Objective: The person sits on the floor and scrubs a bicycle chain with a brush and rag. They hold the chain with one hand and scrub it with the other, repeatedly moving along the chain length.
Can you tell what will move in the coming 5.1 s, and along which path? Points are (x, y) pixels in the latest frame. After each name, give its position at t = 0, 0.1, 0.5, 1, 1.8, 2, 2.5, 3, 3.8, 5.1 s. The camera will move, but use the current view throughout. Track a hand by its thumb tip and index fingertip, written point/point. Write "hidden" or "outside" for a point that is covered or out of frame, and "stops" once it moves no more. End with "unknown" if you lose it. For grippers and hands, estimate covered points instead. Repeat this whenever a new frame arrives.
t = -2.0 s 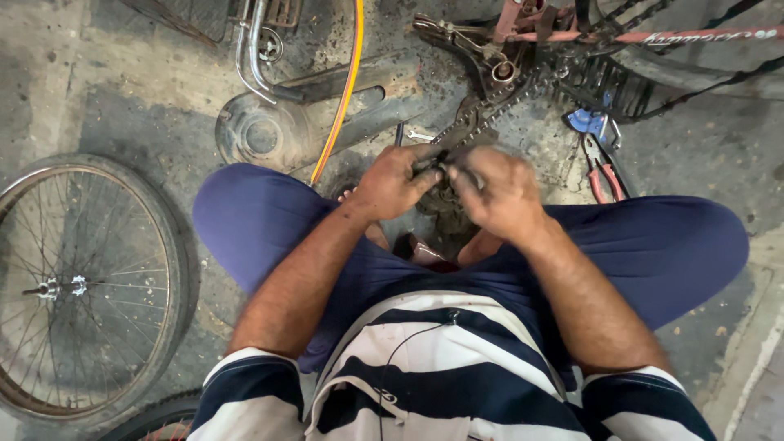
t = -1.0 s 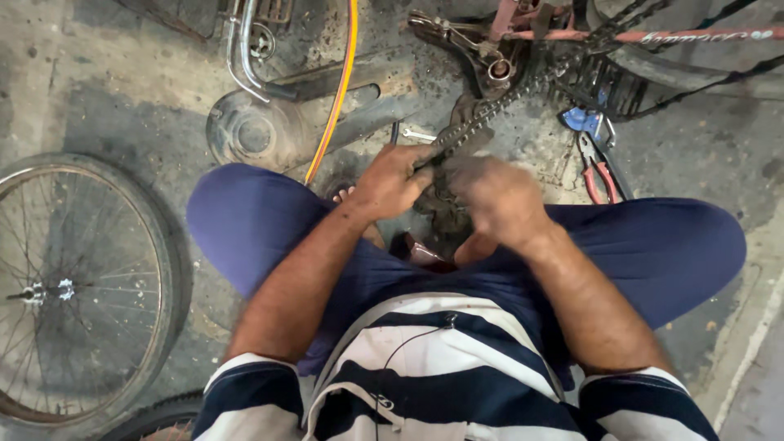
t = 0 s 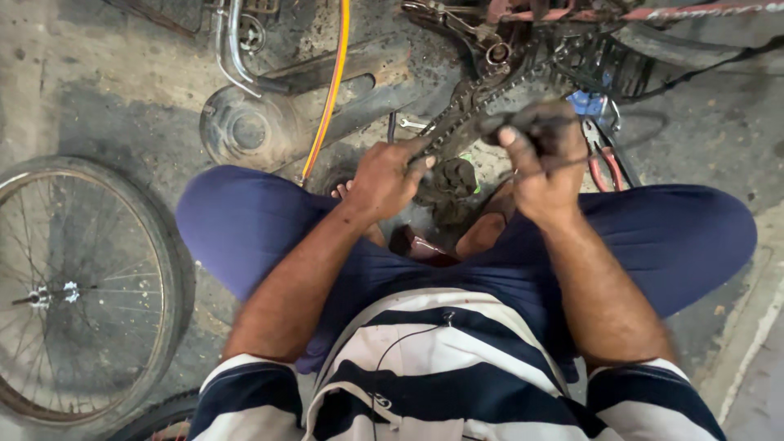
bent wire cleaning tool: (576, 132) (550, 138) (521, 135) (531, 142) (490, 165) (559, 143) (478, 166) (518, 121) (534, 138) (573, 170)
left hand: (430, 163)/(430, 143) (431, 161)/(430, 139) (431, 162)/(437, 141) (433, 165)/(433, 124) (424, 165)/(422, 125) (420, 163)/(417, 141) (419, 165)/(419, 146) (427, 158)/(423, 149) (414, 153)/(412, 144) (421, 158)/(424, 143)
right hand: (501, 132)/(516, 120) (491, 139)/(504, 128) (486, 138)/(499, 125) (464, 145)/(474, 141) (460, 148)/(468, 142) (502, 127)/(515, 124) (449, 152)/(451, 144) (474, 132)/(479, 130) (466, 144)/(479, 143) (496, 153)/(513, 154)

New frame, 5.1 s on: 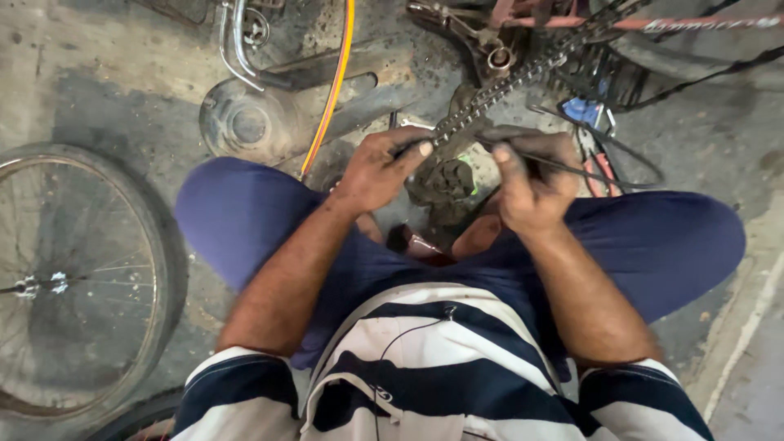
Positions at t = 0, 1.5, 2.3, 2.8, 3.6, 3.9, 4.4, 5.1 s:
bicycle chain: (508, 85) (509, 98) (510, 99) (512, 102) (513, 112) (511, 105) stops
bent wire cleaning tool: (576, 164) (569, 147) (538, 139) (562, 172) (545, 168) (564, 172) (550, 196) (549, 196)
left hand: (428, 151)/(430, 137) (427, 161)/(432, 147) (428, 160)/(437, 150) (434, 165)/(433, 159) (434, 166)/(433, 156) (430, 161)/(429, 153) stops
right hand: (502, 147)/(519, 148) (498, 148)/(514, 145) (507, 143)/(517, 137) (492, 160)/(505, 158) (476, 160)/(487, 160) (496, 160)/(505, 160) (483, 171)/(495, 170) (481, 171)/(493, 171)

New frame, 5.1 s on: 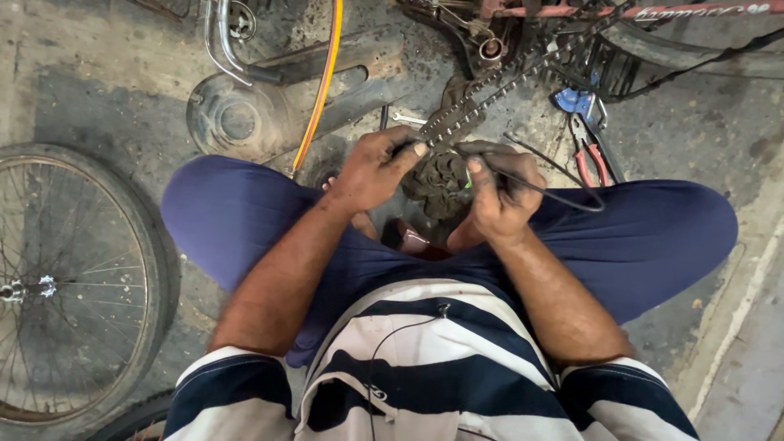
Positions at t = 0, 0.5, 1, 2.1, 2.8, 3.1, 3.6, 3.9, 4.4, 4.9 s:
bicycle chain: (505, 91) (504, 91) (506, 94) (504, 94) (501, 106) (499, 96) stops
bent wire cleaning tool: (545, 185) (516, 172) (540, 185) (481, 206) (500, 188) (558, 137) (550, 133) (539, 172) (547, 150) (556, 160)
right hand: (475, 160)/(487, 160) (479, 150)/(487, 156) (477, 158)/(487, 159) (443, 183)/(447, 169) (451, 161)/(459, 160) (506, 137)/(517, 136) (495, 134)/(507, 136) (473, 156)/(481, 158) (490, 147)/(502, 152) (495, 144)/(505, 148)

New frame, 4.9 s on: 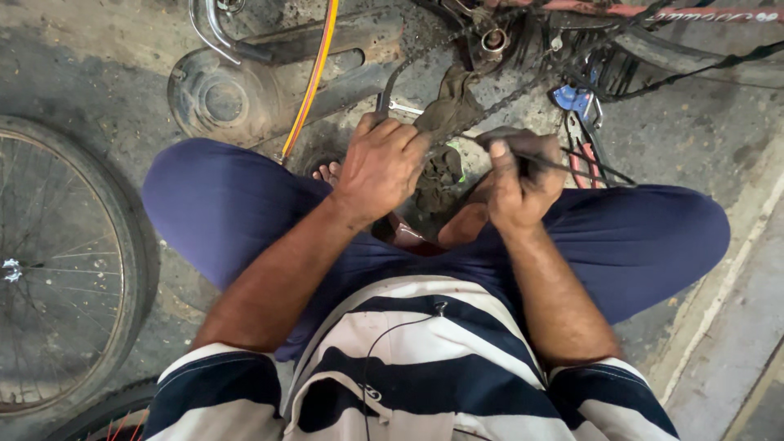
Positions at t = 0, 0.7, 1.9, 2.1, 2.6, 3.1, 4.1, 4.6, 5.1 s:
bicycle chain: (507, 99) (516, 92) (509, 95) (509, 95) (503, 89) (503, 92) (481, 80) (493, 45) (507, 63)
bent wire cleaning tool: (564, 165) (544, 168) (530, 129) (547, 130) (552, 147) (535, 126) (493, 122) (462, 115) (551, 95)
left hand: (423, 163)/(426, 143) (432, 152)/(429, 140) (427, 148)/(429, 131) (426, 149)/(432, 130) (425, 142)/(428, 128) (424, 144)/(426, 128) (432, 143)/(427, 126) (432, 104)/(429, 94) (437, 137)/(449, 110)
right hand: (502, 146)/(512, 150) (487, 145)/(494, 147) (501, 125)/(508, 124) (505, 130)/(515, 128) (494, 136)/(503, 140) (501, 126)/(508, 129) (456, 113)/(466, 123) (439, 86)/(440, 84) (520, 77)/(495, 90)

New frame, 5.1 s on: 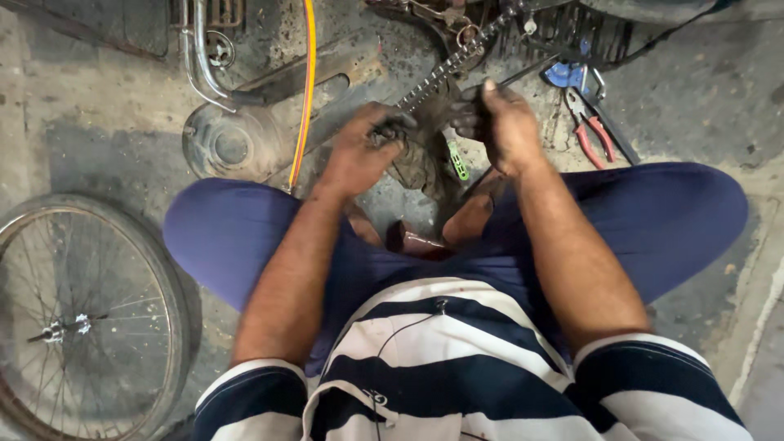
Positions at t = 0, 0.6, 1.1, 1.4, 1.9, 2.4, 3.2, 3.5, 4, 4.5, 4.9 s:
bicycle chain: (459, 58) (457, 41) (450, 30) (484, 58) (506, 55) (505, 48) (460, 66) (450, 69) (427, 74) (431, 75) (426, 77)
bent wire cleaning tool: (514, 78) (419, 146) (437, 175) (453, 202) (467, 189) (468, 204) (574, 149) (509, 141) (471, 135) (507, 167) (473, 134)
dirty olive-brown rag: (425, 153) (414, 126) (416, 140) (433, 147) (424, 95) (416, 102) (413, 170) stops
left hand: (407, 142)/(414, 114) (333, 88)/(379, 57) (392, 117)/(384, 69) (436, 167)/(436, 131) (403, 96)/(429, 99) (424, 95)/(421, 93) (389, 157)/(365, 122) (373, 150)/(354, 114) (357, 151)/(338, 117) stops
right hand: (479, 68)/(459, 85) (403, 158)/(397, 142) (442, 150)/(437, 146) (441, 168)/(447, 155) (442, 159)/(444, 135) (439, 180)/(442, 171) (513, 143)/(533, 131) (442, 129)/(452, 124) (413, 126)/(421, 121) (443, 148)/(452, 135) (416, 124)/(425, 119)

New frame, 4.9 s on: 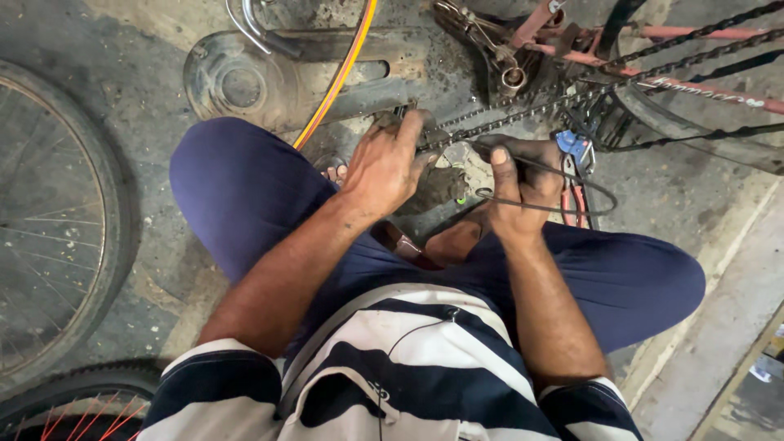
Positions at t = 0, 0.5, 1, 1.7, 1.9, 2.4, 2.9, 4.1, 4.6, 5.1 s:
bent wire cleaning tool: (551, 180) (573, 193) (543, 189) (545, 169) (548, 179) (546, 181) (547, 180) (519, 193) (551, 199) (499, 196)
right hand: (502, 153)/(510, 151) (512, 165)/(525, 163) (497, 158)/(507, 154) (506, 155)/(510, 151) (504, 154)/(512, 150) (503, 152)/(511, 152) (505, 152)/(513, 150) (476, 161)/(484, 159) (508, 155)/(516, 149) (477, 168)/(489, 166)

